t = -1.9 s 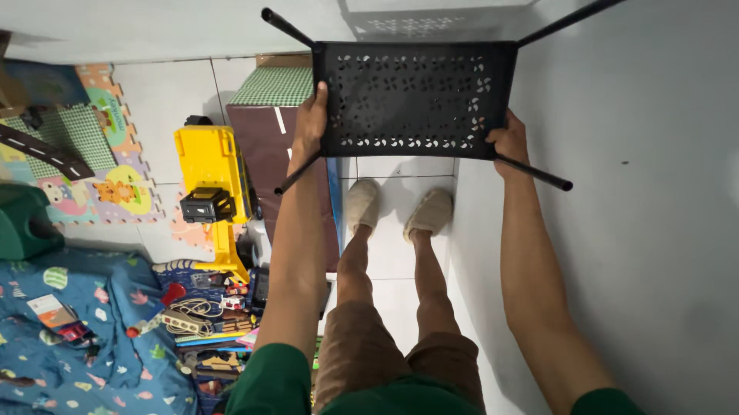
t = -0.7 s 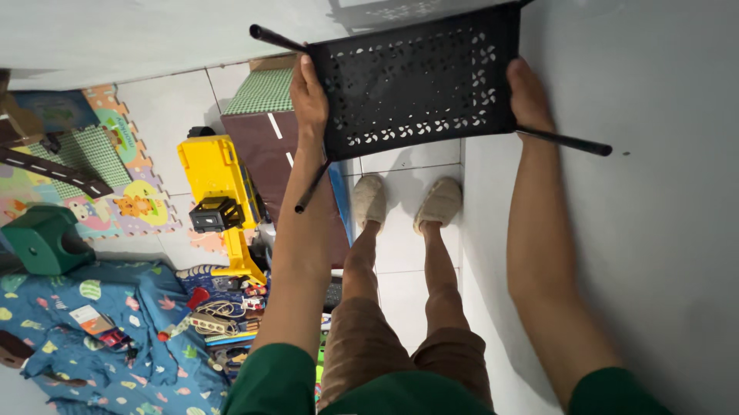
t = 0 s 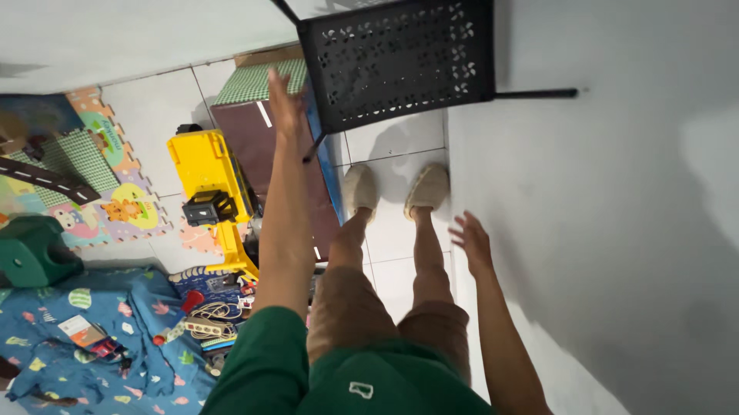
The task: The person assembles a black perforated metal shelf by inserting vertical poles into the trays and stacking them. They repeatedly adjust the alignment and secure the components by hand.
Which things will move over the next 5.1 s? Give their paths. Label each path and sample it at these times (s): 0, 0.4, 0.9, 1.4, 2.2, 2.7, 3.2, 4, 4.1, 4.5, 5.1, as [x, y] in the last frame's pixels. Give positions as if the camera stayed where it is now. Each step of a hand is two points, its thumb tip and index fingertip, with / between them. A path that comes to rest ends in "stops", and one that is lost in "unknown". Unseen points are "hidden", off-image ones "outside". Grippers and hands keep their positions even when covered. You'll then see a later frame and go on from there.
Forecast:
black perforated tray: hidden [297, 275] [297, 275] [297, 275] [297, 275] [297, 275] [297, 275] [297, 275] [297, 275] [311, 287] [303, 351]
left hand: [274, 84]/[275, 74] [297, 308]/[295, 300] [292, 373]/[296, 366] outside outside outside outside outside outside/[389, 413] [408, 410]/[402, 406] outside
right hand: [467, 222]/[465, 211] [444, 284]/[442, 276] [424, 267]/[421, 267] [424, 350]/[420, 336] [369, 385]/[364, 374] [341, 372]/[339, 365] [351, 360]/[348, 353] [356, 321]/[359, 321] [347, 315]/[349, 314] [316, 300]/[317, 292] [345, 367]/[346, 370]

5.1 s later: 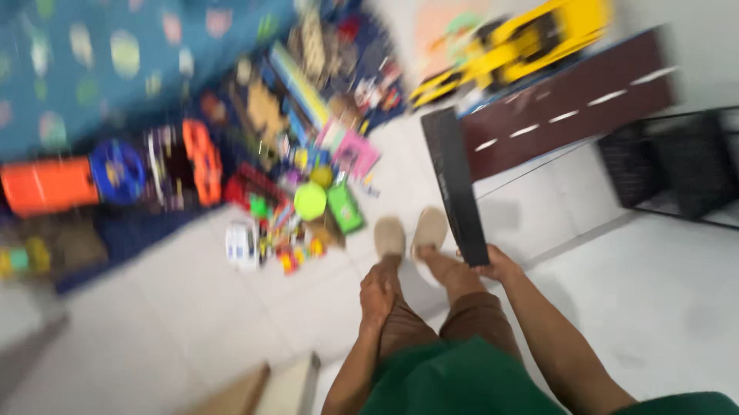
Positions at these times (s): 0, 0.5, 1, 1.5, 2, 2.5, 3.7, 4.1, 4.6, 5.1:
black perforated tray: [454, 184] [631, 210] outside outside outside outside outside outside outside outside
left hand: [389, 279]/[379, 267] [590, 186]/[580, 161] outside/[719, 121] outside/[734, 128] outside outside outside outside outside outside
right hand: [469, 237]/[460, 240] [722, 269]/[707, 260] outside outside outside outside outside outside outside outside

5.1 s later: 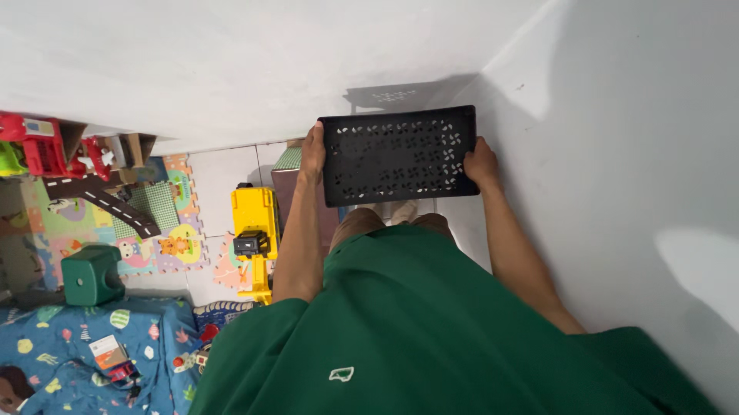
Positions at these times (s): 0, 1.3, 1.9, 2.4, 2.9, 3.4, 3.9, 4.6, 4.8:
black perforated tray: [400, 156] [395, 155] [397, 156] [396, 161] [395, 163] [398, 160] [407, 170] [380, 140] [378, 141]
left hand: [317, 124]/[324, 125] [315, 124]/[318, 124] [315, 130]/[318, 127] [315, 132]/[318, 127] [317, 130]/[322, 128] [320, 124]/[320, 119] [332, 215]/[330, 202] [307, 181]/[311, 181] [307, 184]/[312, 189]
right hand: [470, 153]/[472, 142] [459, 107]/[461, 107] [458, 111]/[462, 109] [459, 121]/[464, 118] [455, 117]/[459, 113] [456, 112]/[462, 107] [502, 182]/[479, 182] [449, 179]/[450, 167] [451, 179]/[450, 171]

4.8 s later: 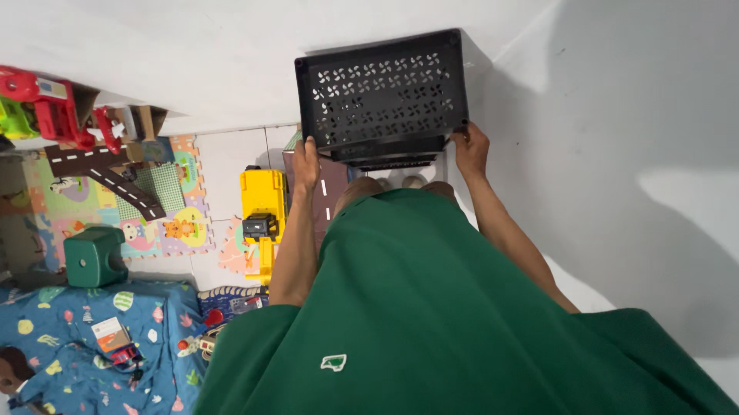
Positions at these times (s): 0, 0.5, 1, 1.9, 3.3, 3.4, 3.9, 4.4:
black tiered shelf rack with poles: [387, 153] [398, 161] [388, 169] hidden hidden hidden hidden hidden
black perforated tray: [382, 95] [405, 103] [407, 111] [406, 116] [405, 121] [404, 119] [398, 119] [402, 104]
left hand: [310, 140]/[314, 146] [328, 142]/[338, 144] [331, 144]/[341, 145] [330, 143]/[339, 147] [337, 146]/[323, 160] [336, 146]/[321, 159] [334, 147]/[320, 163] [314, 150]/[325, 148]
right hand: [456, 134]/[455, 126] [484, 137]/[472, 129] [482, 129]/[473, 135] [474, 151]/[470, 144] [475, 153]/[473, 158] [476, 153]/[475, 154] [471, 150]/[473, 160] [470, 136]/[469, 139]

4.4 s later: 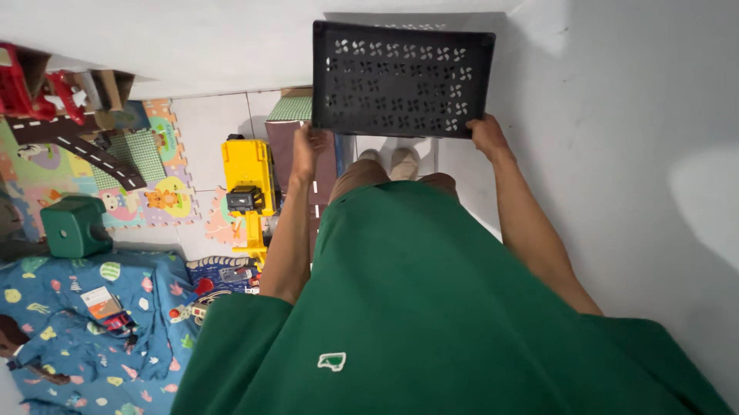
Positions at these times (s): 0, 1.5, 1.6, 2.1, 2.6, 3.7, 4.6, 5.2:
black tiered shelf rack with poles: hidden [308, 138] [306, 138] [311, 135] [313, 129] [309, 134] [427, 88] [374, 91]
black perforated tray: [402, 81] [366, 96] [371, 101] [378, 99] [386, 92] [387, 86] [340, 82] [249, 88]
left hand: [305, 127]/[317, 125] [343, 140]/[332, 122] [345, 145]/[340, 127] [345, 154]/[344, 144] [350, 153]/[343, 145] [334, 102]/[331, 103] [274, 103]/[253, 101] [304, 126]/[301, 124]
right hand: [471, 120]/[469, 123] [342, 142]/[335, 129] [346, 146]/[344, 136] [347, 154]/[352, 149] [346, 155]/[353, 151] [377, 136]/[363, 108] [419, 128]/[417, 117] [324, 131]/[318, 123]

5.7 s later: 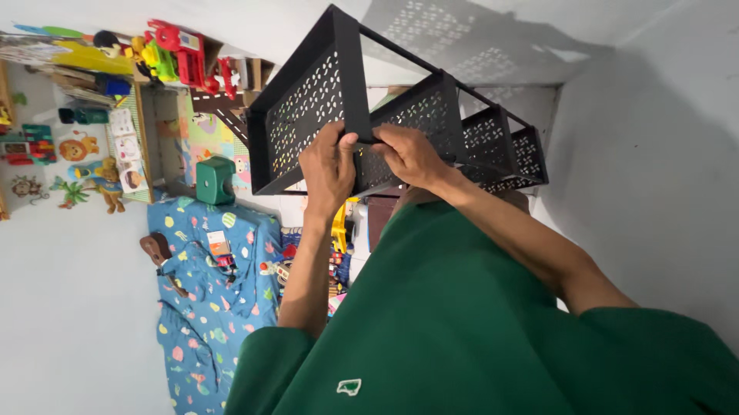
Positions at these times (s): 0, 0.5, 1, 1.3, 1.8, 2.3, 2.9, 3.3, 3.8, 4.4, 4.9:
black tiered shelf rack with poles: [445, 133] [457, 127] [497, 107] [498, 123] [499, 142] hidden hidden hidden hidden hidden hidden
black perforated tray: [306, 106] [300, 107] [371, 107] [456, 90] [523, 79] [523, 76] [517, 94] [514, 91] [523, 87] [499, 93] [479, 87]
left hand: [352, 131]/[348, 126] [350, 134]/[339, 133] [447, 157]/[447, 135] [526, 159]/[541, 126] [427, 77]/[421, 84] [424, 89]/[430, 103] [429, 72]/[434, 86] [424, 68]/[432, 89] [429, 65]/[433, 84] [410, 62]/[418, 62] [408, 59]/[413, 60]
right hand: [371, 147]/[369, 134] [365, 149]/[367, 139] [465, 125]/[462, 147] [553, 127]/[539, 136] [622, 129]/[601, 121] [607, 125]/[599, 119] [613, 87]/[607, 98] [615, 78]/[611, 91] [608, 89]/[614, 90] [433, 49]/[451, 70] [419, 65]/[432, 78]

